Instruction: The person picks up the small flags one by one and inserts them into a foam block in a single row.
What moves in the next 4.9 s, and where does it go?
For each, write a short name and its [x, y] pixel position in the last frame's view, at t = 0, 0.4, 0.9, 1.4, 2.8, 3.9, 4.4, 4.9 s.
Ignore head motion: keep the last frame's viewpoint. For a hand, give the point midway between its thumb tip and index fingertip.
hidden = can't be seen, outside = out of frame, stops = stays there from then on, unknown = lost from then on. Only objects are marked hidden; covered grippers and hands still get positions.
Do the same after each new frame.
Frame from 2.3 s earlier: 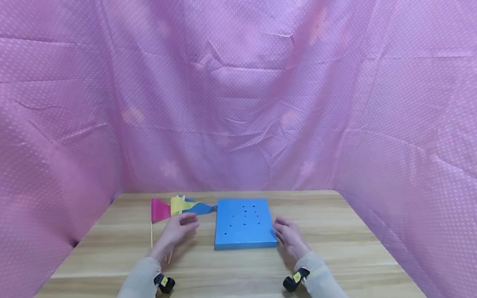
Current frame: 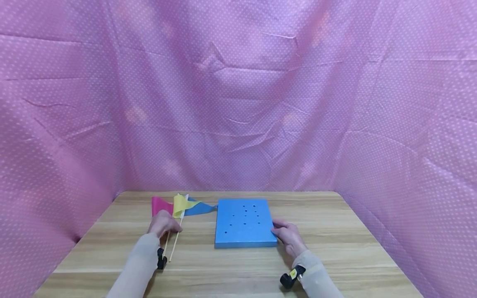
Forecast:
yellow pennant flag: [179, 209] [180, 210] [190, 207] [190, 203] [212, 186] [233, 170] [246, 170] [257, 174]
left hand: [174, 230] [175, 230] [176, 225] [182, 215] [204, 200] [226, 190] [237, 190] [250, 190]

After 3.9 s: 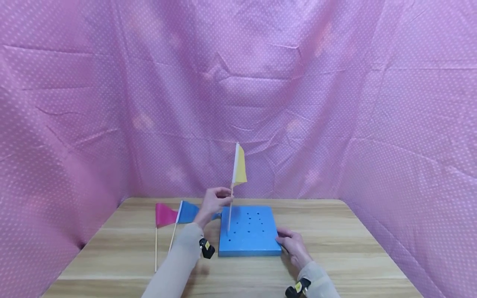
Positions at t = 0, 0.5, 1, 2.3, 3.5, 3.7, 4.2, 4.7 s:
yellow pennant flag: [237, 175] [250, 176] [260, 180] [272, 183] [271, 182] [271, 182] [275, 184] [279, 181]
left hand: [230, 195] [241, 196] [254, 196] [262, 199] [260, 201] [262, 204] stops

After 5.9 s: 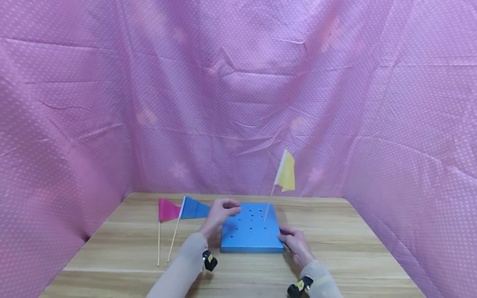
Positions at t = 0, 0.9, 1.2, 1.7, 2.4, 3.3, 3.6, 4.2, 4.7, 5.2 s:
left hand: [237, 206] [214, 215] [208, 216] [192, 218] [173, 225] [172, 231] stops

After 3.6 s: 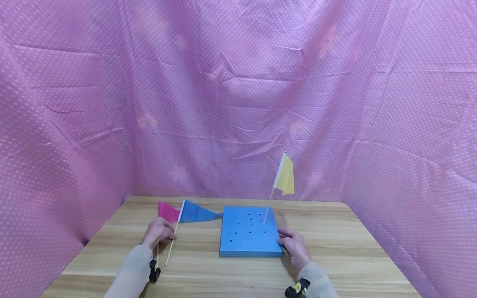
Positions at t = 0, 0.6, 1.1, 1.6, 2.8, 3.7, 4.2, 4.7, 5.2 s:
blue pennant flag: [189, 214] [188, 214] [188, 212] [192, 211] [203, 189] [224, 184] [230, 181] [245, 177] [253, 175]
left hand: [171, 235] [172, 234] [173, 234] [171, 233] [195, 212] [214, 207] [222, 204] [235, 201] [242, 198]

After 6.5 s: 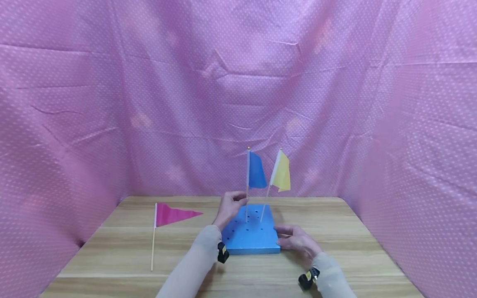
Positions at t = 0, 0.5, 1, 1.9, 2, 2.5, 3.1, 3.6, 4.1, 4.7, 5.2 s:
left hand: [245, 197] [243, 191] [243, 195] [244, 196] [244, 197] [242, 195] [235, 195] [212, 204] [190, 210] [165, 212] [154, 210]

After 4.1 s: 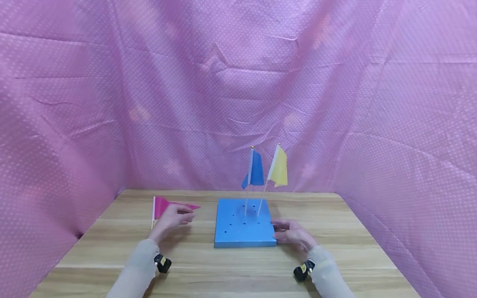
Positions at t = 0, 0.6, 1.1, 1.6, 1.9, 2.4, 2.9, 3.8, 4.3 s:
pink pennant flag: [160, 208] [160, 208] [160, 208] [160, 208] [160, 208] [160, 207] [161, 206] [173, 187] [184, 182]
left hand: [190, 213] [163, 217] [150, 215] [147, 228] [149, 229] [149, 229] [149, 227] [166, 208] [179, 203]

